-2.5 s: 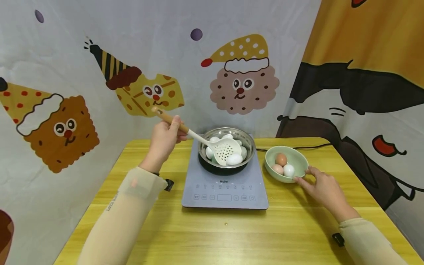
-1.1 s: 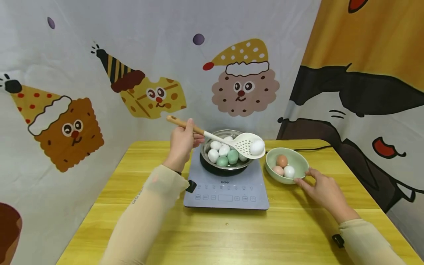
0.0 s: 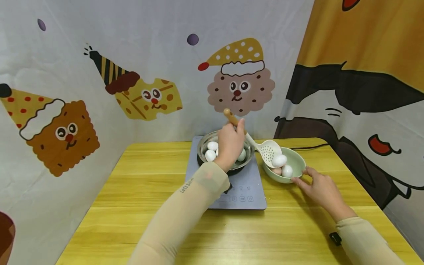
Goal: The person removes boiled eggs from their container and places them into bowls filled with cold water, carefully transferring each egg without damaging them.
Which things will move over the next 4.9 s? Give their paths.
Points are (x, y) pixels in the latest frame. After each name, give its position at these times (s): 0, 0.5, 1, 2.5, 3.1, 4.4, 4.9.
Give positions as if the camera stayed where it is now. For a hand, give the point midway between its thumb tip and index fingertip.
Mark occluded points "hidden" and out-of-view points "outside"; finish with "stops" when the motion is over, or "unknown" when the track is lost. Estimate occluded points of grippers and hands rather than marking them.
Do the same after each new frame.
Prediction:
white slotted spoon with wooden handle: (254, 144) (257, 138) (216, 128) (231, 141) (237, 141) (220, 138) (220, 141)
white egg: (280, 160) (280, 169) stops
left hand: (244, 124) (255, 128) (209, 131) (233, 147) (237, 139) (211, 129) (204, 129)

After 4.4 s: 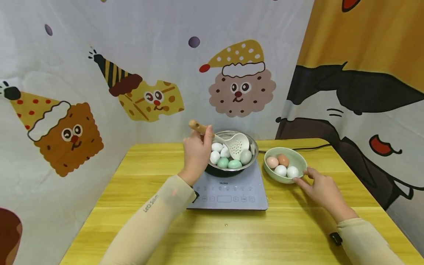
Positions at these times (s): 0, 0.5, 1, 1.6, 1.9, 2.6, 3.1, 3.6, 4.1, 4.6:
white slotted spoon with wooden handle: (221, 139) (221, 142) (211, 145) (215, 138) (228, 133) (257, 138) (259, 137) (223, 129) (212, 138) (221, 142)
gray-green egg: (246, 156) (247, 155) (239, 152) (248, 147) (260, 143) (282, 155) (286, 174) stops
left hand: (212, 130) (205, 130) (189, 131) (193, 121) (204, 115) (244, 120) (251, 121) (207, 114) (204, 131) (217, 142)

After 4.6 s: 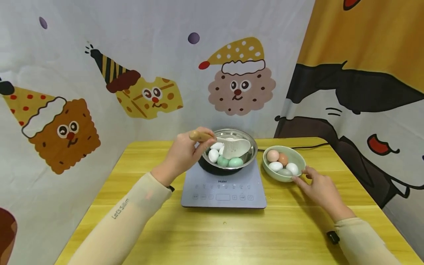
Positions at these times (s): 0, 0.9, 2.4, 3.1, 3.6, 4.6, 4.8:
white slotted spoon with wooden handle: (221, 141) (211, 144) (250, 141) (261, 145) (264, 139) (203, 144) (204, 148)
mint green egg: (235, 163) (234, 163) (282, 152) (285, 162) stops
left hand: (217, 141) (204, 132) (230, 123) (254, 131) (261, 143) (198, 153) (199, 157)

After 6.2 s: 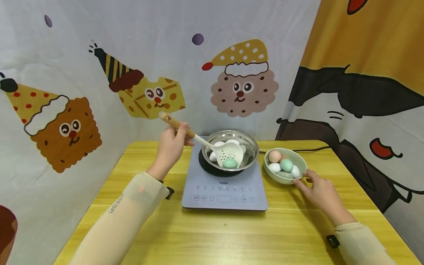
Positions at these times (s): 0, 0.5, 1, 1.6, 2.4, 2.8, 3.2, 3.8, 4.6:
white slotted spoon with wooden handle: (205, 143) (198, 147) (202, 146) (232, 139) (254, 137) (256, 140) (246, 124) (206, 133) (212, 142)
mint green egg: (230, 163) (227, 160) (234, 158) (264, 152) (277, 160) (277, 169) stops
white egg: (213, 157) (213, 157) (213, 157) (213, 157) (213, 157) (213, 157) (213, 157) (213, 157) (220, 161)
left hand: (189, 124) (177, 129) (179, 129) (209, 119) (245, 119) (250, 122) (234, 115) (197, 133) (209, 138)

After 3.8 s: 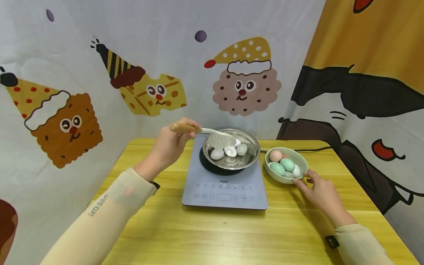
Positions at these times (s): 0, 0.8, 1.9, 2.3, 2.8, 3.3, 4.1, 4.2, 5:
white slotted spoon with wooden handle: (208, 131) (213, 141) (210, 144) (207, 148) (203, 152) (210, 145) (255, 141) (257, 141) (269, 138)
white egg: (217, 154) (222, 160) (240, 160) (239, 157) (238, 157) (247, 150) (287, 146) (289, 148) (294, 150)
left hand: (199, 132) (211, 137) (189, 123) (186, 130) (183, 137) (189, 132) (236, 126) (240, 127) (260, 125)

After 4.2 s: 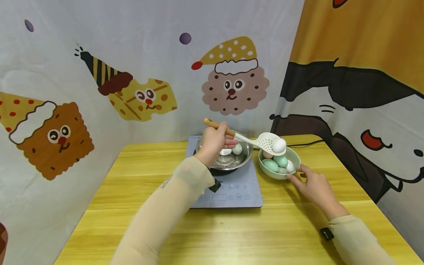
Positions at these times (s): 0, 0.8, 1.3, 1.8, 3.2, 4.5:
white slotted spoon with wooden handle: (246, 140) (258, 136) (263, 136) (250, 124) (205, 145) (202, 146)
white egg: (279, 145) (284, 147) (286, 154) stops
white egg: (225, 152) (225, 152) (225, 152) hidden (229, 163) (236, 153)
left hand: (230, 126) (248, 124) (258, 126) (242, 117) (196, 141) (179, 131)

